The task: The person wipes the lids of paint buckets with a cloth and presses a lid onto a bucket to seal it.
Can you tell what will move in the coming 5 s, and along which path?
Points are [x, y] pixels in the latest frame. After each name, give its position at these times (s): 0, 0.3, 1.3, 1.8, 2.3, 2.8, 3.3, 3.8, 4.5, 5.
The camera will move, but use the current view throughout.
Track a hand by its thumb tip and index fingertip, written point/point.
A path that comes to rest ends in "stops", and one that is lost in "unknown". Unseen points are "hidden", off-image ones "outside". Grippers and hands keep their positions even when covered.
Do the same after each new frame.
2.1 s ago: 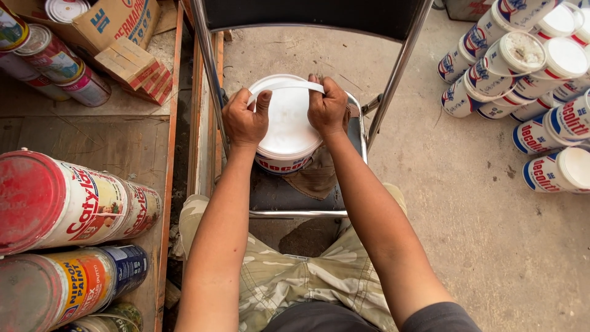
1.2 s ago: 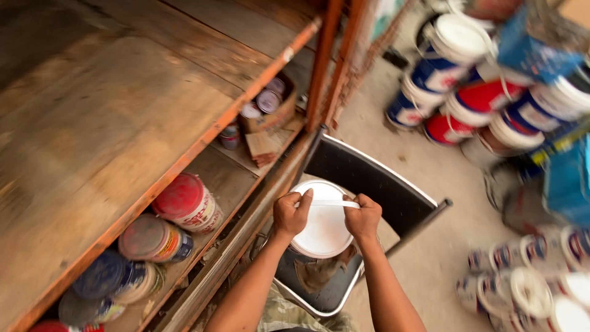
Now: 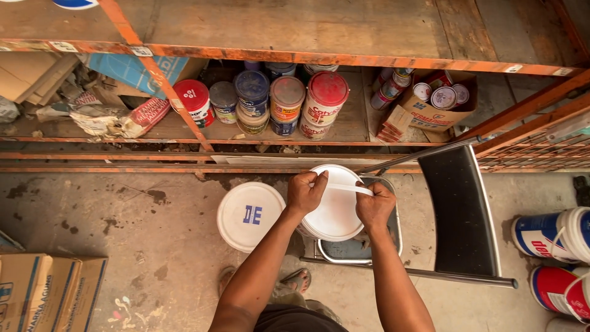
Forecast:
white Decolith paint bucket: [334, 203] [269, 196] [163, 147] [134, 83] [118, 22] [132, 1] outside outside outside outside
left hand: [324, 174]/[316, 192] [254, 164]/[250, 184] [155, 118]/[134, 123] [125, 32]/[106, 43] outside outside outside outside outside outside
right hand: [361, 183]/[365, 198] [298, 170]/[303, 183] [207, 114]/[209, 126] [185, 44]/[184, 57] outside outside outside outside outside outside

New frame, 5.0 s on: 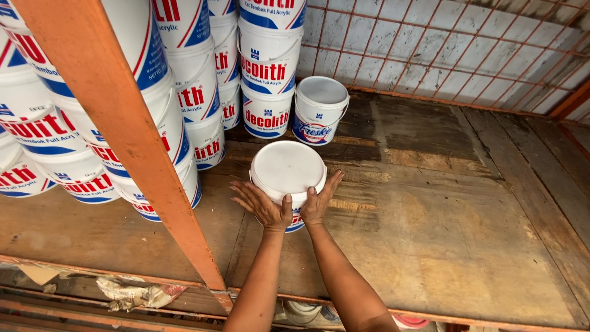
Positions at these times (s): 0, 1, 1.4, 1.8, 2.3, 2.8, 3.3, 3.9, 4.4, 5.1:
white Decolith paint bucket: [288, 184] [285, 187] [279, 174] [269, 169] [275, 161] [261, 151] [257, 144] [260, 142] [255, 142] [253, 142]
left hand: [289, 195]/[246, 180] [293, 185]/[284, 168] [280, 166]/[275, 154] [267, 174]/[263, 165] [280, 149]/[273, 142] [260, 139]/[252, 133] [246, 131]/[239, 120] [234, 125]/[230, 113] [242, 126]/[225, 118] [240, 128]/[223, 129]
right hand: [310, 188]/[339, 171] [303, 184]/[311, 164] [293, 167]/[291, 162] [277, 168]/[274, 164] [289, 147]/[290, 136] [268, 141]/[267, 132] [256, 146]/[259, 126] [253, 145]/[258, 123] [257, 145]/[261, 123] [257, 141]/[258, 124]

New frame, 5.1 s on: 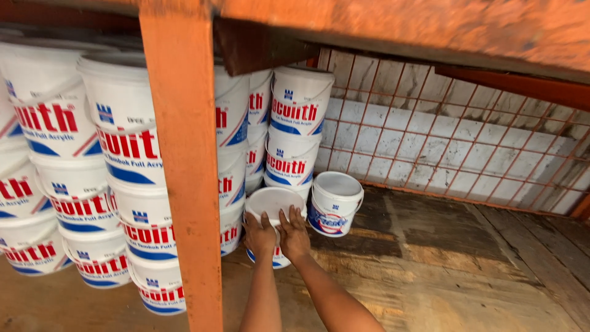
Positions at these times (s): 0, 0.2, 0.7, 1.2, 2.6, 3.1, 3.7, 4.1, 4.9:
left hand: [264, 212]/[247, 213] [266, 213]/[249, 212] [271, 219]/[254, 212] [295, 245]/[276, 230] outside unknown
right hand: [278, 226]/[280, 210] [280, 227]/[282, 212] [287, 227]/[283, 213] [297, 233]/[311, 211] unknown

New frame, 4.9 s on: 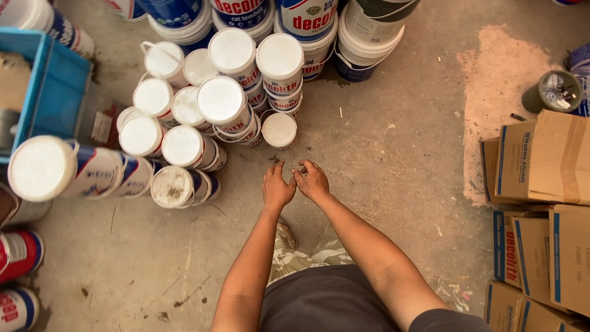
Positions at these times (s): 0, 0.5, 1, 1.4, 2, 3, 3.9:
white Decolith paint bucket: [279, 131] [279, 131] [279, 131] [278, 132] [281, 137] [280, 149] [272, 149]
left hand: [294, 178]/[283, 163] [284, 125]/[275, 113] [277, 119]/[274, 108] [279, 118]/[274, 109] [277, 118]/[272, 113] [277, 142]/[276, 143] [269, 146]/[269, 149]
right hand: [295, 171]/[299, 164] [285, 121]/[291, 110] [278, 118]/[286, 108] [282, 121]/[288, 115] [278, 117]/[286, 114] [281, 143]/[282, 143] [270, 143]/[271, 144]

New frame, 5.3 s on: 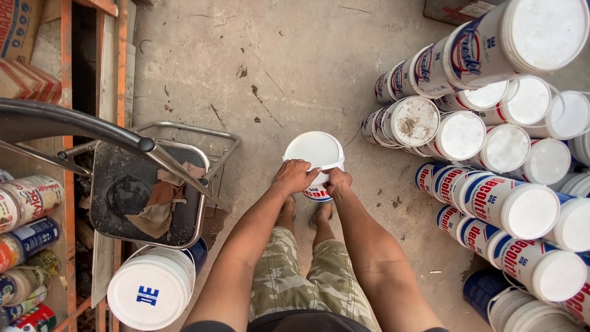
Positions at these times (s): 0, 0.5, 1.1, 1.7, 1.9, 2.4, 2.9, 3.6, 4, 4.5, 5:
white Decolith paint bucket: [314, 164] [321, 162] [303, 162] [284, 185] [270, 197] [217, 239] [155, 259] [113, 194] [111, 191] [107, 188] [112, 188]
left hand: [318, 169]/[304, 175] [319, 173]/[310, 177] [313, 182]/[314, 182] [277, 221]/[279, 217] [257, 242]/[259, 234] [186, 323]/[190, 311] outside/[84, 323] [30, 239]/[43, 234] [25, 220]/[36, 218] [36, 249]/[32, 243] [50, 222]/[40, 204]
right hand: [320, 169]/[329, 171] [324, 169]/[333, 169] [321, 178]/[321, 175] [287, 200]/[293, 200] [270, 216]/[275, 214] [208, 274]/[213, 270] [105, 297]/[117, 289] [73, 220]/[87, 218] [74, 208]/[84, 206] [69, 241]/[75, 229] [53, 213]/[59, 206]

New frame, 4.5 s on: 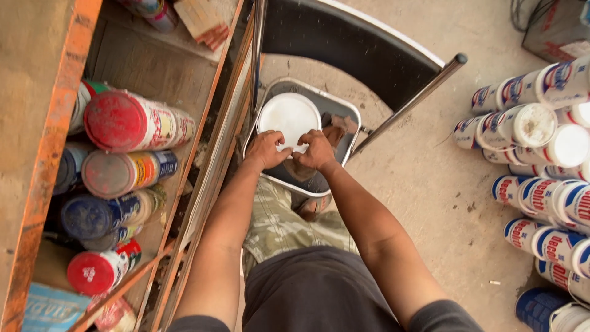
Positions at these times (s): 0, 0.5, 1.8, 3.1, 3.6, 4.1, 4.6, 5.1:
brown cloth rag: [324, 146] [324, 146] [324, 146] [324, 146] [313, 159] [324, 141] [332, 165] [309, 141]
left hand: [289, 150]/[280, 145] [288, 133]/[282, 116] [281, 154]/[282, 146] [277, 146]/[276, 130] [290, 159]/[287, 142] [309, 182]/[321, 176] [319, 180]/[318, 164] [271, 156]/[273, 150]
right hand: [294, 154]/[300, 145] [292, 126]/[301, 120] [286, 151]/[297, 142] [309, 147]/[318, 142] [332, 140]/[331, 138] [318, 146]/[332, 144] [336, 163]/[342, 157] [289, 133]/[298, 123]

